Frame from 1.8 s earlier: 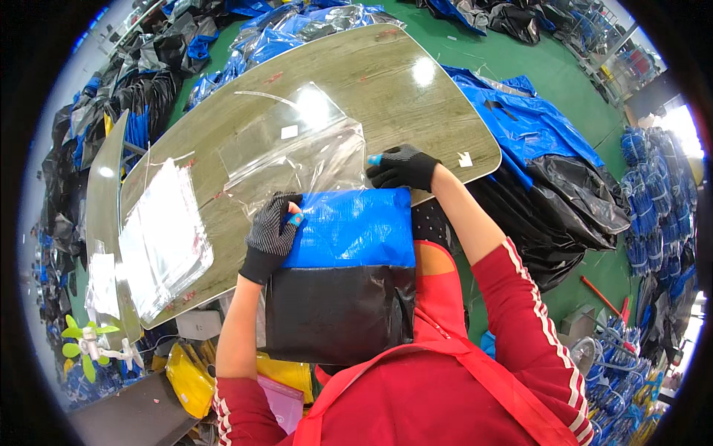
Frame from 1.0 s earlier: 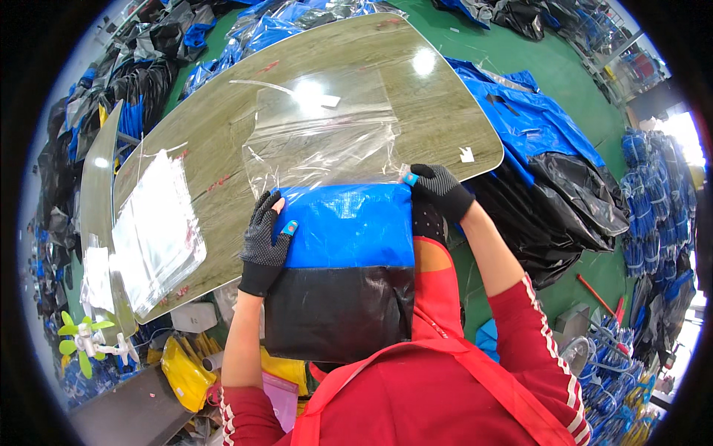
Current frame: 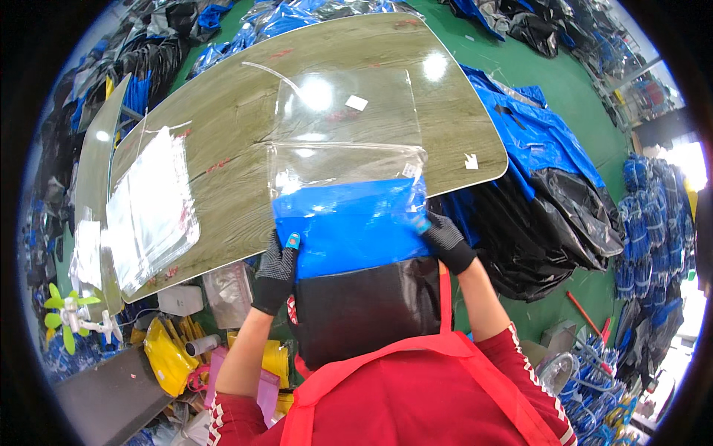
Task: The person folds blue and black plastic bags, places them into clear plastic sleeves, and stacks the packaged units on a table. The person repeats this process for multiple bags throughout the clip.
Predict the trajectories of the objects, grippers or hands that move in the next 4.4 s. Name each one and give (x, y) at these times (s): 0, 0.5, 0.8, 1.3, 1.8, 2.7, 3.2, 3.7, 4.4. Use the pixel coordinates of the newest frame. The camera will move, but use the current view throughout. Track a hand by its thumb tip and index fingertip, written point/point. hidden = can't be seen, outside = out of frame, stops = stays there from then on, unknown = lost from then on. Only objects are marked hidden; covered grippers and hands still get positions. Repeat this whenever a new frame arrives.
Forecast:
folded blue and black bag: (360, 269) (361, 272) (356, 263) (360, 266) (355, 275) (362, 268) (355, 285) (357, 265) (352, 272)
clear plastic sleeve: (348, 147) (347, 160) (344, 158) (350, 178) (346, 209) (346, 212) (343, 221) (351, 220) (343, 225)
left hand: (287, 235)/(280, 228) (281, 252)/(277, 244) (282, 227)/(283, 211) (320, 303)/(311, 276) (316, 315)/(296, 276) (290, 284)/(294, 281) (321, 320)/(302, 287) (309, 290)/(298, 259) (316, 309)/(304, 282)
right hand: (416, 225)/(407, 216) (417, 260)/(409, 253) (404, 237)/(395, 233) (406, 306)/(410, 293) (410, 306)/(407, 273) (414, 303)/(418, 288) (409, 303)/(406, 282) (413, 307)/(412, 312) (404, 317)/(405, 293)

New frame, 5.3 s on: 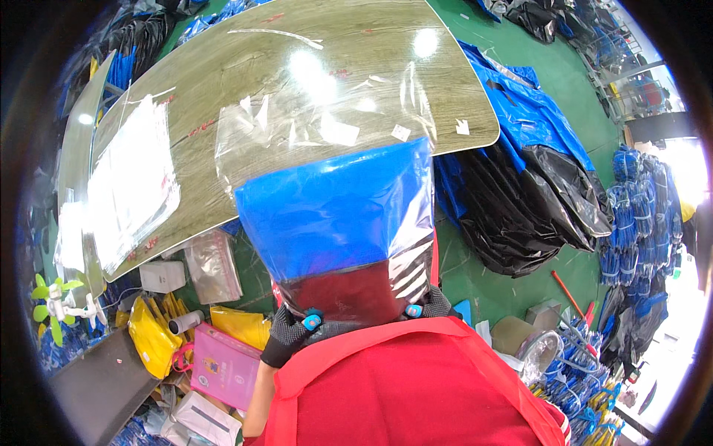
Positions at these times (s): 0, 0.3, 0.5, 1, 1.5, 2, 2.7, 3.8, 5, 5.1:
folded blue and black bag: (343, 248) (335, 238) (353, 237) (359, 237) (349, 235) (339, 195) (336, 75) (315, 17) (336, 208) (337, 208)
clear plastic sleeve: (332, 201) (329, 201) (347, 199) (353, 202) (345, 212) (337, 186) (330, 99) (314, 22) (334, 193) (334, 193)
left hand: (316, 323)/(306, 296) (249, 229)/(264, 219) (308, 254)/(302, 228) (275, 225)/(284, 214) (295, 250)/(291, 228) (314, 296)/(307, 275) (272, 107)/(243, 62) (169, 23)/(171, 8) (262, 131)/(258, 141) (259, 128)/(260, 135)
right hand: (407, 301)/(401, 278) (408, 311)/(391, 288) (411, 218)/(406, 208) (421, 197)/(418, 199) (404, 246)/(394, 232) (432, 252)/(410, 244) (448, 93)/(526, 18) outside (373, 96)/(380, 104) (376, 94)/(378, 102)

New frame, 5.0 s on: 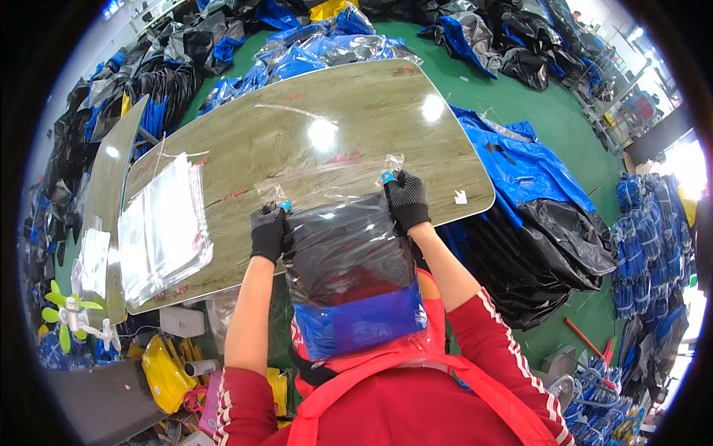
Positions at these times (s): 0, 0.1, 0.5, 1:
left hand: (287, 203)/(284, 212) (286, 201)/(286, 207) (273, 187)/(284, 187) (276, 190)/(284, 186)
right hand: (382, 175)/(388, 181) (384, 173)/(386, 180) (301, 178)/(297, 172) (289, 180)/(288, 167)

